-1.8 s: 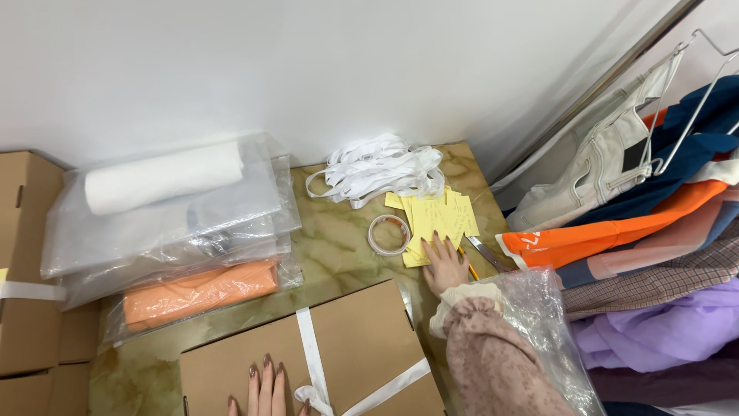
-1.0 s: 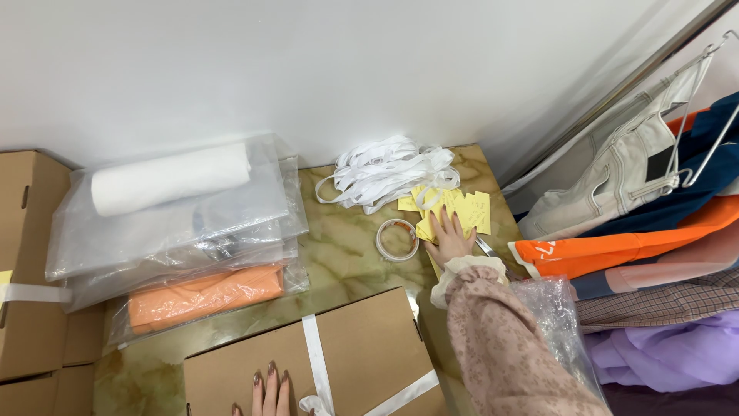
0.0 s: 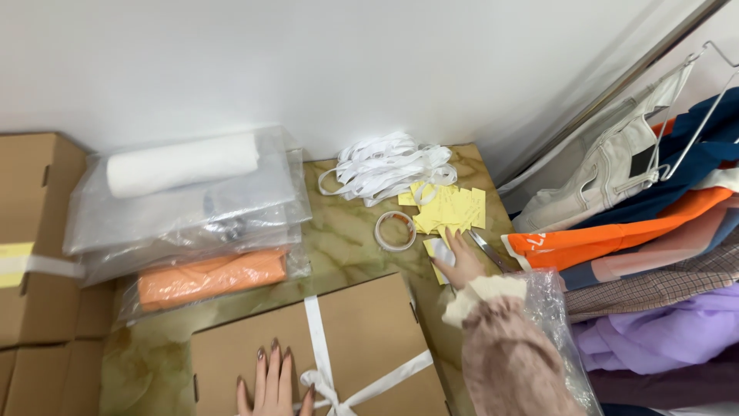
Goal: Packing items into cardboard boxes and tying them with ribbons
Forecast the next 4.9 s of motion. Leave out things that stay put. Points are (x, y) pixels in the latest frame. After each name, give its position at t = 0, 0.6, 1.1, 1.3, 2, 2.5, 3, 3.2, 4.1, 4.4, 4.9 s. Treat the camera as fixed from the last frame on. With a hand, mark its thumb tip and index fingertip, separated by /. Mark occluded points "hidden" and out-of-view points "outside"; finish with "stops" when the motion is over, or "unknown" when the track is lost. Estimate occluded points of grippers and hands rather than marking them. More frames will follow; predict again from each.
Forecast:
white ribbon: (337, 403) (332, 415) outside outside outside outside (324, 412) (333, 413) outside (339, 415) outside
left hand: (311, 385)/(286, 351) (308, 401)/(282, 368) (307, 405)/(281, 373) (308, 406)/(282, 373) (311, 406)/(280, 373) (312, 404)/(281, 371) (311, 405)/(281, 372) (310, 404)/(282, 372) (308, 407)/(280, 372) outside/(305, 397) outside
right hand: (433, 259)/(446, 230) (346, 405)/(348, 398) outside outside (427, 359)/(428, 359) (426, 331)/(435, 318) (321, 403)/(333, 396) (330, 378)/(332, 382) outside/(355, 403) outside outside

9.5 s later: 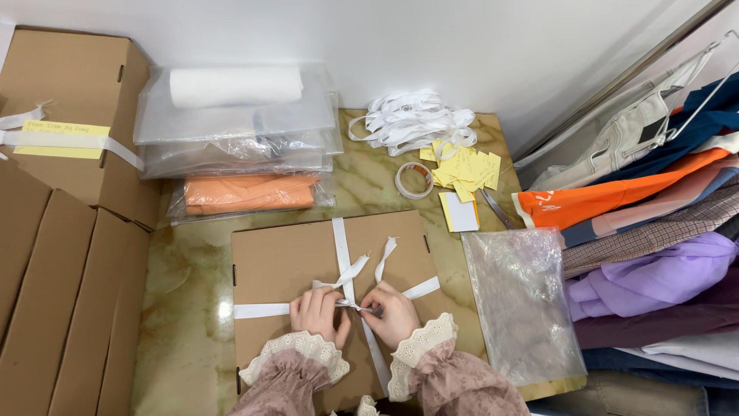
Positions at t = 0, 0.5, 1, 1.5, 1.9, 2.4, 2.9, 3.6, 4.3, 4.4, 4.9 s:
left hand: (343, 310)/(341, 300) (353, 311)/(348, 304) (352, 308)/(353, 305) (350, 307)/(352, 307) (350, 308)/(352, 310) (352, 307)/(351, 310) (352, 307)/(350, 312) (352, 306)/(348, 314) (351, 309)/(352, 302) (351, 309)/(353, 299) (356, 312)/(352, 308)

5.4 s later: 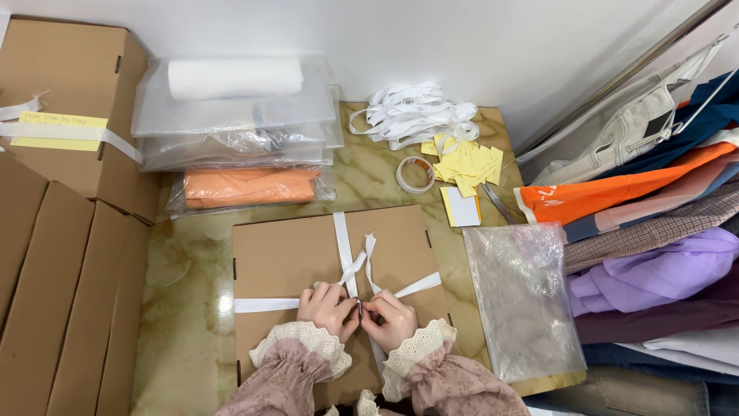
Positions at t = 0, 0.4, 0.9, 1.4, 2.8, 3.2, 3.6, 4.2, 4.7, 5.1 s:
white ribbon: (358, 303) (357, 302) (356, 299) (356, 300) (338, 297) (329, 295) (327, 296) (340, 298) (344, 300) (350, 300)
left hand: (356, 303)/(351, 306) (355, 301)/(347, 311) (355, 300)/(347, 312) (350, 300)/(347, 313) (302, 301)/(302, 303) (303, 302)/(302, 305) (307, 309)/(303, 300) (323, 300)/(326, 292) (309, 302)/(315, 296) (301, 300)/(308, 303)
right hand: (365, 306)/(367, 312) (364, 306)/(367, 312) (364, 304)/(366, 312) (363, 304)/(366, 312) (375, 299)/(376, 302) (340, 305)/(343, 289) (346, 297)/(349, 301) (355, 302)/(362, 301) (373, 303)/(373, 296) (444, 252)/(440, 245)

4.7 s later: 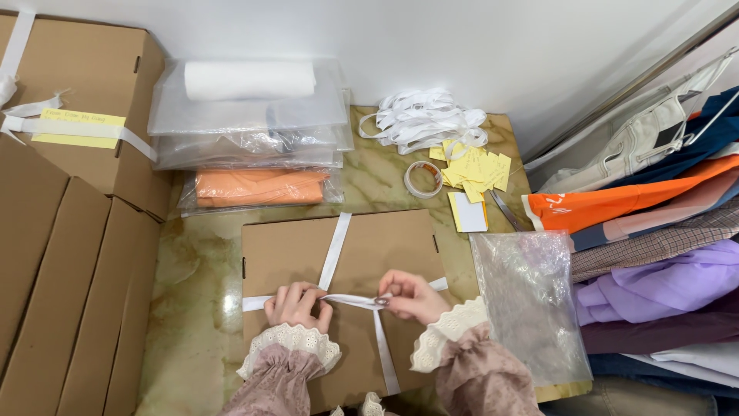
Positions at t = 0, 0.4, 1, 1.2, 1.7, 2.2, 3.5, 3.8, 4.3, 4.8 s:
white ribbon: (353, 300) (360, 300) (360, 289) (362, 288) (361, 287) (369, 285) (357, 295) (354, 299) (341, 287) (374, 220)
left hand: (319, 301)/(324, 295) (311, 299)/(317, 302) (315, 332)/(322, 334) (309, 312)/(321, 311) (319, 282)/(307, 285) (338, 275)/(334, 277) (324, 309)/(317, 293) (330, 312)/(327, 311) (328, 308)/(318, 316) (388, 282)/(380, 237)
right hand: (382, 305)/(382, 297) (455, 255)/(451, 248) (399, 285)/(412, 291) (393, 305)/(403, 304) (431, 296)/(421, 296) (458, 228)/(469, 214) (372, 253)/(372, 236) (356, 317)/(353, 295) (367, 272)/(368, 273) (387, 205)/(387, 209)

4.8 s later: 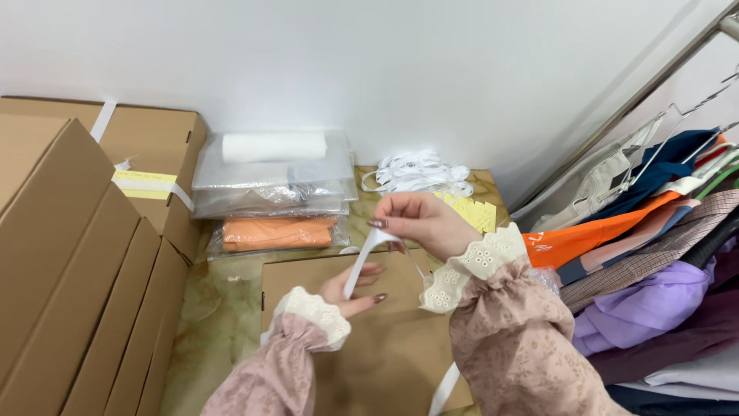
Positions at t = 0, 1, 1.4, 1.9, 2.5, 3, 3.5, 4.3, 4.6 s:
white ribbon: (369, 245) (441, 222) (417, 216) (345, 228) (352, 181) (379, 185) (420, 168) (474, 186) (419, 211)
left hand: (384, 303)/(376, 267) (314, 245)/(307, 256) (265, 209)/(248, 228) (258, 190)/(250, 210) (295, 213)/(275, 228) (334, 186)/(318, 211) (417, 278)/(394, 219) (388, 227)/(373, 251) (381, 210)/(374, 217)
right hand: (377, 224)/(377, 229) (602, 171)/(604, 167) (574, 197)/(574, 207) (493, 233)/(499, 227) (409, 188)/(421, 209) (421, 184)/(426, 207) (413, 145)/(432, 167) (552, 153)/(555, 156) (467, 230)/(473, 234)

